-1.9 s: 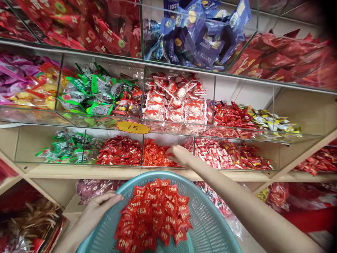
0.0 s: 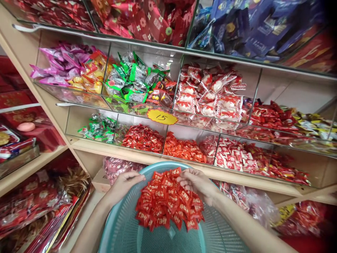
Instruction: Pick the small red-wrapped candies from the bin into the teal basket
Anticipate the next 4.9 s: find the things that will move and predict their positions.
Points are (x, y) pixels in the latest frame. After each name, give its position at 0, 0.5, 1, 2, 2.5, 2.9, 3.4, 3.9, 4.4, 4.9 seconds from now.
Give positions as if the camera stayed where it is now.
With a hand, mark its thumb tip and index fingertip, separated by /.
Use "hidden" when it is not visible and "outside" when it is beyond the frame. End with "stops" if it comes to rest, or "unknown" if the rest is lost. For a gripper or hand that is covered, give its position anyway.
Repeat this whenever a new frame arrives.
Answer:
teal plastic basket: (171, 222) (169, 221) (168, 220) (175, 209) (175, 214) (176, 215) (175, 218) (176, 222) (176, 221) (173, 219)
small red-wrapped candy: (176, 172) (169, 172) (170, 171) (170, 171) (170, 171) (170, 171) (170, 171) hidden hidden hidden
small red-wrapped candy: hidden hidden hidden hidden hidden hidden (181, 161) (158, 176) stops
right hand: (181, 174)/(183, 176) (172, 172)/(177, 176) (175, 172)/(178, 177) (181, 143)/(186, 148) (175, 147)/(180, 149) unknown

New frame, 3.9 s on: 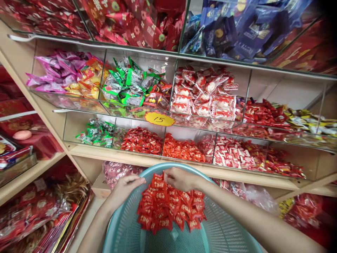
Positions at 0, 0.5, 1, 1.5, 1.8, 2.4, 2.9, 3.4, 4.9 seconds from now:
teal plastic basket: (178, 223) (177, 222) (175, 220) (177, 209) (177, 206) (174, 210) (176, 212) (176, 218) (177, 213)
small red-wrapped candy: hidden hidden hidden hidden hidden hidden hidden (175, 166) (157, 178)
right hand: (169, 181)/(169, 185) (163, 182)/(164, 186) (161, 182)/(164, 184) (178, 176)/(185, 181) (176, 150)/(178, 152) (173, 153)/(171, 155) (180, 146)/(181, 151) (180, 162)/(183, 168) (165, 172)/(169, 179)

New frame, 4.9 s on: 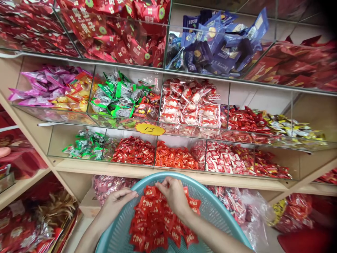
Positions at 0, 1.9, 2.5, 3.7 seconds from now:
teal plastic basket: (171, 229) (171, 218) (173, 227) (170, 230)
right hand: (158, 183)/(163, 191) (172, 155)/(173, 157) (176, 153)/(178, 156) (186, 185)/(186, 188)

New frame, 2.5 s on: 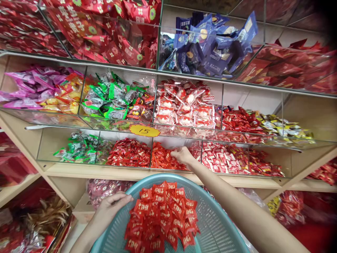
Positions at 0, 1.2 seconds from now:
right hand: (171, 154)/(174, 158) (182, 186)/(182, 190)

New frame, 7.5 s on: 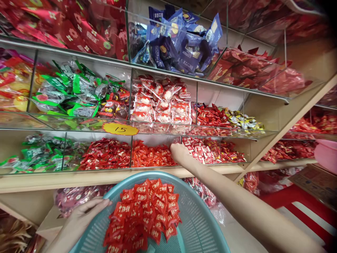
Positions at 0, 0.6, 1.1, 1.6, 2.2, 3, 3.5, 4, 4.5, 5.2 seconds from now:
teal plastic basket: (152, 229) (149, 235) (149, 239) (148, 238) (149, 238) (151, 229) (151, 227) (149, 231) (148, 234) (147, 238)
small red-wrapped candy: hidden hidden hidden (174, 175) (168, 180) (167, 182) hidden hidden hidden hidden
right hand: (173, 153)/(172, 151) (170, 155)/(170, 153) (172, 152)/(172, 150) (180, 169)/(182, 178) (176, 177)/(176, 182) (169, 178)/(171, 182) (173, 159)/(176, 161) (170, 160)/(172, 162) (171, 158)/(173, 160) (165, 182)/(168, 187)

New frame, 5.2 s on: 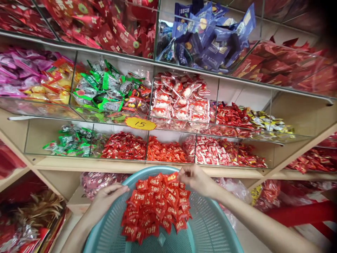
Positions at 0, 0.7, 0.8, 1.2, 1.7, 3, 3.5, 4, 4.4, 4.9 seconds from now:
teal plastic basket: (161, 224) (157, 229) (158, 230) (159, 230) (159, 229) (163, 215) (163, 215) (162, 222) (163, 227) (162, 229)
small red-wrapped candy: (172, 177) (162, 196) (161, 196) (157, 197) (155, 195) hidden hidden hidden hidden hidden
small red-wrapped candy: hidden hidden hidden hidden hidden hidden (171, 146) (176, 164) (180, 185) (166, 182)
right hand: (179, 176)/(181, 182) (167, 198)/(170, 202) (167, 198)/(170, 203) (164, 199)/(167, 204) (159, 198)/(164, 204) (172, 152)/(173, 152) (174, 147)/(173, 150) (185, 161)/(183, 166) (187, 181)/(185, 187) (172, 178)/(171, 184)

